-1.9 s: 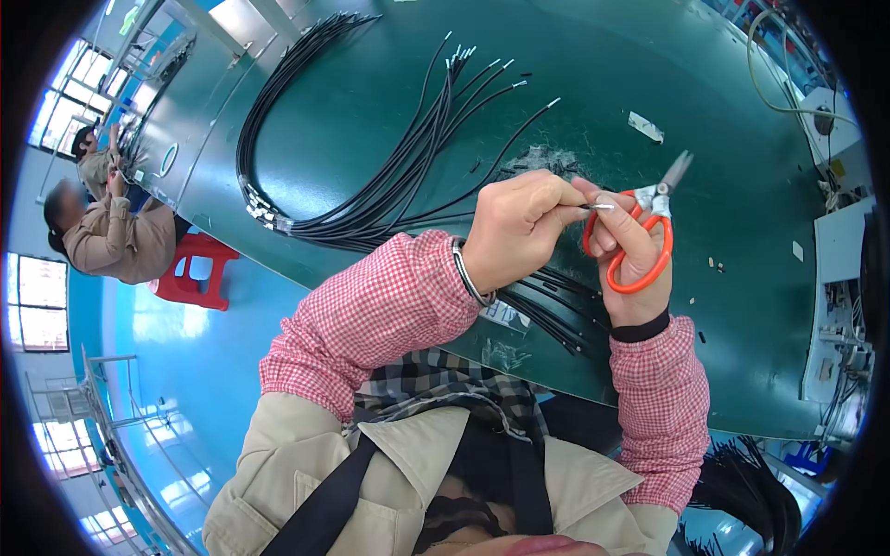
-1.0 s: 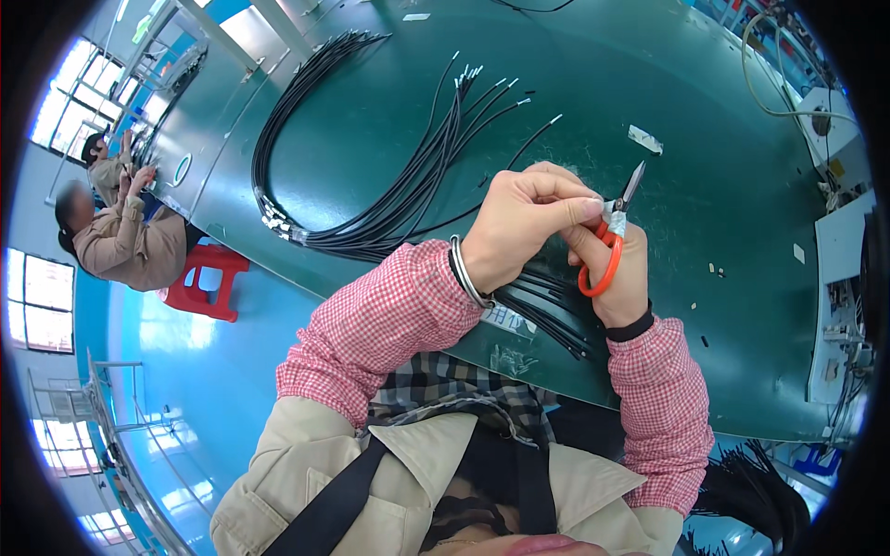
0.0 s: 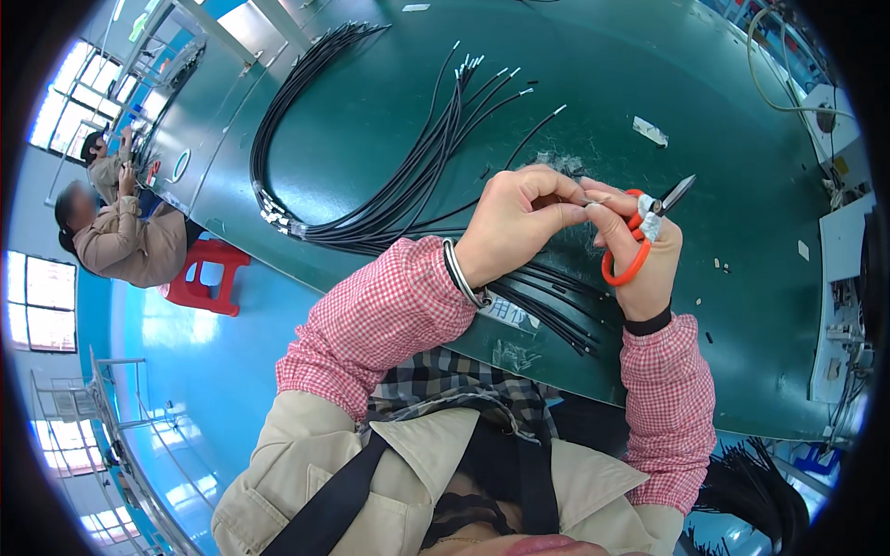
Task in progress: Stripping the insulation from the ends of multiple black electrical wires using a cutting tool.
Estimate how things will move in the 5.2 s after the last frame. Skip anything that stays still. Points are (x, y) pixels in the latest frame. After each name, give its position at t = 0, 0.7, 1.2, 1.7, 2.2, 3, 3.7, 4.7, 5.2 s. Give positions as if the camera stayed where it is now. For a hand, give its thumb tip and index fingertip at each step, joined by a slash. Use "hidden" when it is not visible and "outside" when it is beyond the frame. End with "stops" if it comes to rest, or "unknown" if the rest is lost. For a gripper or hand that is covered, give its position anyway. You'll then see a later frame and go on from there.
orange-handled scissors: (644, 229) (597, 241) (598, 242) (593, 245) (595, 241) (594, 243) (590, 242) (658, 206) (668, 200)
black wire: (559, 208) (545, 173) (550, 184) (538, 175) (545, 184) (542, 181) (545, 180) (562, 219) (562, 219)
left hand: (574, 213)/(578, 206) (555, 179)/(559, 167) (559, 192)/(570, 177) (553, 181)/(558, 168) (557, 190)/(562, 178) (551, 183)/(553, 176) (552, 186)/(555, 179) (537, 252)/(539, 243) (576, 264)/(584, 259)
right hand: (594, 208)/(593, 197) (571, 221)/(549, 281) (569, 220)/(559, 286) (567, 226)/(564, 294) (568, 224)/(564, 288) (565, 230)/(556, 294) (557, 228)/(560, 292) (633, 180)/(620, 211) (640, 181)/(628, 191)

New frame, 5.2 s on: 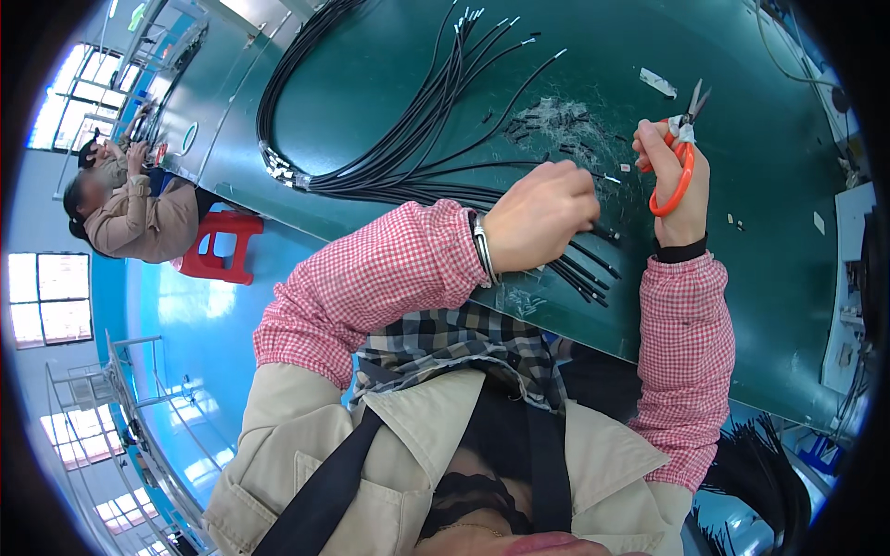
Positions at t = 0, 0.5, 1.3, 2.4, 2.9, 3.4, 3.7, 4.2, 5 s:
orange-handled scissors: (679, 147) (671, 159) (660, 157) (648, 155) (647, 158) (653, 160) (658, 157) (665, 160) (637, 182)
black wire: (581, 224) (590, 151) (571, 153) (574, 146) (571, 166) (571, 164) (574, 161) (579, 159) (566, 160)
left hand: (586, 210)/(594, 205) (597, 156)/(601, 154) (588, 156)/(593, 157) (609, 158)/(615, 148) (598, 155)/(603, 143) (590, 157)/(594, 150) (594, 163)/(596, 154) (594, 167)/(598, 167) (583, 158)/(587, 150)
right hand: (649, 126)/(637, 137) (624, 140)/(613, 136) (614, 143)/(605, 143) (613, 150)/(606, 147) (612, 150)/(602, 147) (619, 149)/(610, 146) (625, 148)/(611, 141) (616, 154)/(602, 152) (592, 157)/(611, 149)

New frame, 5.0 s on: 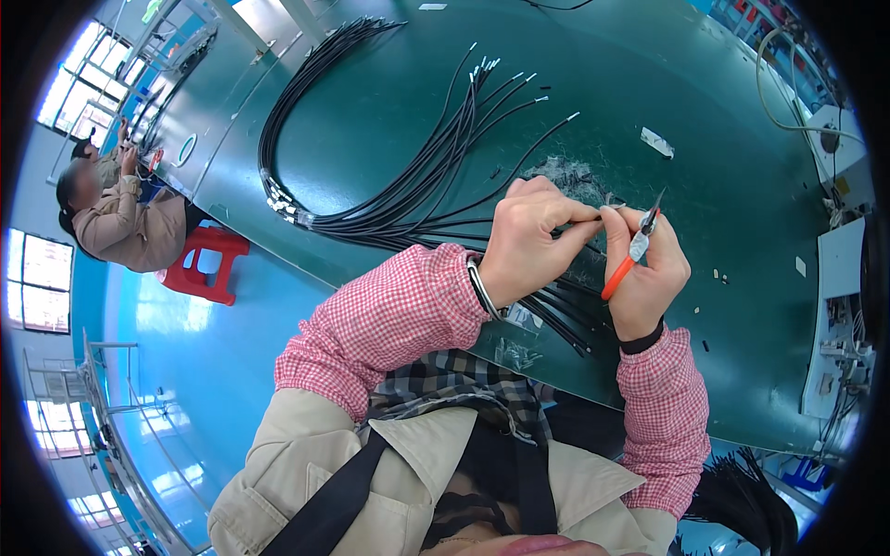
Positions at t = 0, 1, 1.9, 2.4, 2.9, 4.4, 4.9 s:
orange-handled scissors: (637, 247) (609, 249) (609, 252) (612, 250) (610, 252) (701, 223) (686, 216)
black wire: (572, 224) (553, 188) (549, 185) (557, 191) (555, 187) hidden hidden
left hand: (587, 222)/(592, 214) (571, 191)/(582, 185) (566, 191)/(580, 187) (569, 198)/(582, 190) (561, 191)/(574, 180) (471, 112)/(451, 67) (561, 261)/(573, 245)
right hand: (597, 222)/(615, 216) (581, 231)/(563, 281) (581, 237)/(566, 291) (585, 234)/(571, 290) (577, 239)/(571, 290) (688, 190)/(662, 213) (670, 193)/(651, 212)

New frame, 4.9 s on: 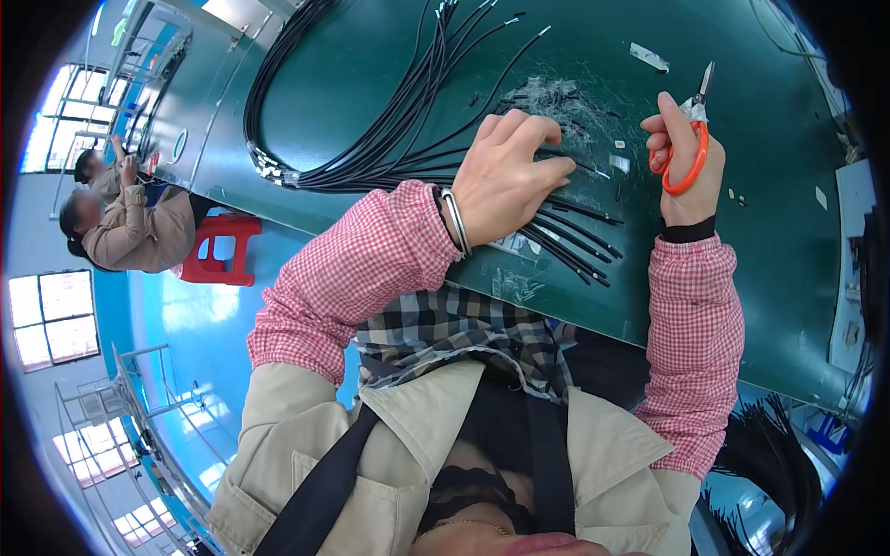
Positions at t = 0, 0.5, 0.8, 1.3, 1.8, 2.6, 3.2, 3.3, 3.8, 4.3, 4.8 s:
orange-handled scissors: (690, 126) (693, 133) (669, 139) (671, 136) (655, 131) (652, 117) (643, 123) (644, 121) (649, 125) (660, 121) (657, 122)
black wire: (578, 208) (588, 152) (577, 121) (578, 139) (555, 132) (558, 124) (563, 119) (566, 119) (570, 111) (577, 120) (559, 118)
left hand: (558, 183)/(568, 165) (574, 156)/(579, 146) (574, 130)/(578, 117) (595, 145)/(603, 153) (566, 129)/(573, 128) (575, 134)/(581, 121) (584, 111)/(589, 101) (586, 106)/(593, 97) (585, 100)/(587, 97) (573, 105)/(574, 103) (575, 126)/(579, 120)
right hand: (668, 100)/(651, 124) (659, 108)/(643, 117) (628, 119)/(613, 118) (627, 120)/(615, 125) (608, 129)/(604, 123) (604, 114)/(594, 117) (597, 112)/(588, 121) (594, 115)/(588, 121) (604, 110)/(594, 120) (612, 114)/(602, 115) (601, 112)/(588, 96)

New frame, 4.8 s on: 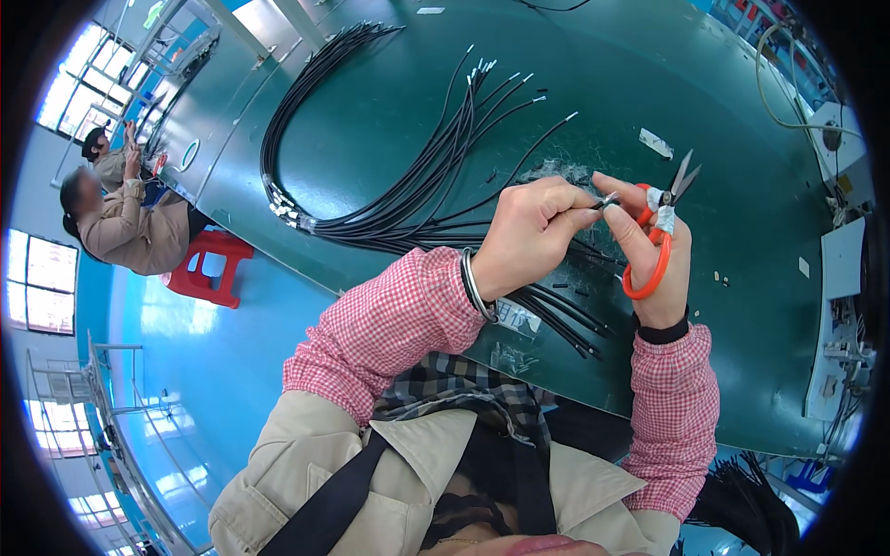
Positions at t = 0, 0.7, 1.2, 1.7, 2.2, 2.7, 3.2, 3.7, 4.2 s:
orange-handled scissors: (661, 224) (670, 222) (611, 248) (615, 244) (610, 251) (605, 253) (612, 252) (620, 248) (692, 251)
black wire: (574, 213) (552, 191) (553, 188) (551, 188) (553, 193) (549, 189) (556, 191) (556, 192) (560, 203)
left hand: (586, 219)/(590, 214) (571, 194)/(577, 185) (572, 195)/(582, 185) (571, 195)/(583, 185) (572, 197)/(584, 185) (570, 194)/(582, 181) (574, 199)/(586, 188) (573, 197)/(584, 185) (561, 196)/(575, 183)
right hand: (613, 211)/(603, 195) (637, 200)/(612, 218) (590, 230)/(567, 295) (591, 229)/(575, 296) (589, 234)/(575, 300) (577, 237)/(574, 303) (587, 233)/(575, 297) (585, 233)/(584, 302) (667, 209)/(651, 229)

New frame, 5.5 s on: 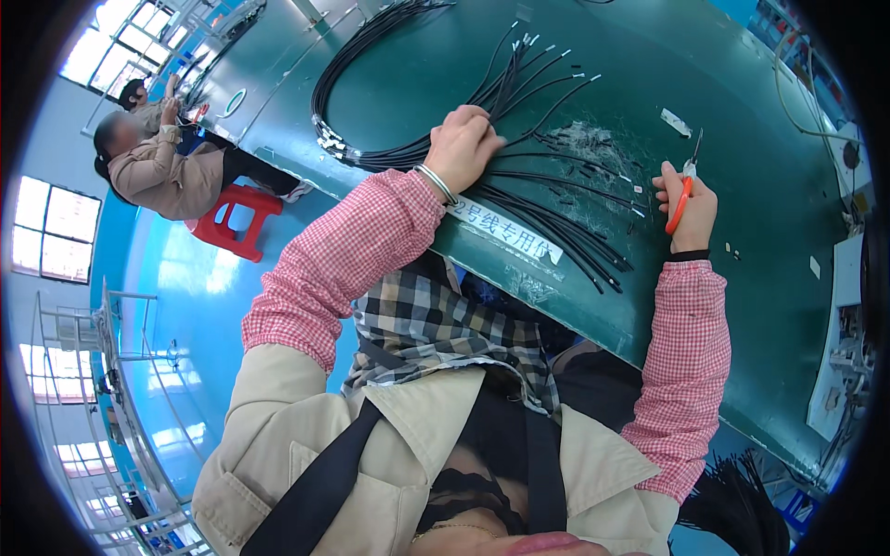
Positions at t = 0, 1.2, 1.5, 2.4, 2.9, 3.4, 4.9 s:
orange-handled scissors: (686, 182) (625, 208) (640, 201) (641, 202) (733, 190) (652, 185) (643, 176)
black wire: hidden (571, 175) (577, 181) (585, 184) (585, 188) (586, 175) (580, 168)
left hand: (495, 143)/(491, 137) (463, 108)/(473, 82) (579, 187)/(590, 176) (595, 193)/(600, 192) (591, 188)/(597, 196) (592, 179)/(599, 175) (593, 162)/(594, 159)
right hand: (666, 165)/(662, 180) (602, 203)/(602, 195) (609, 200)/(608, 192) (613, 189)/(609, 183) (637, 185)/(633, 182) (615, 179)/(610, 171) (612, 165)/(604, 165)

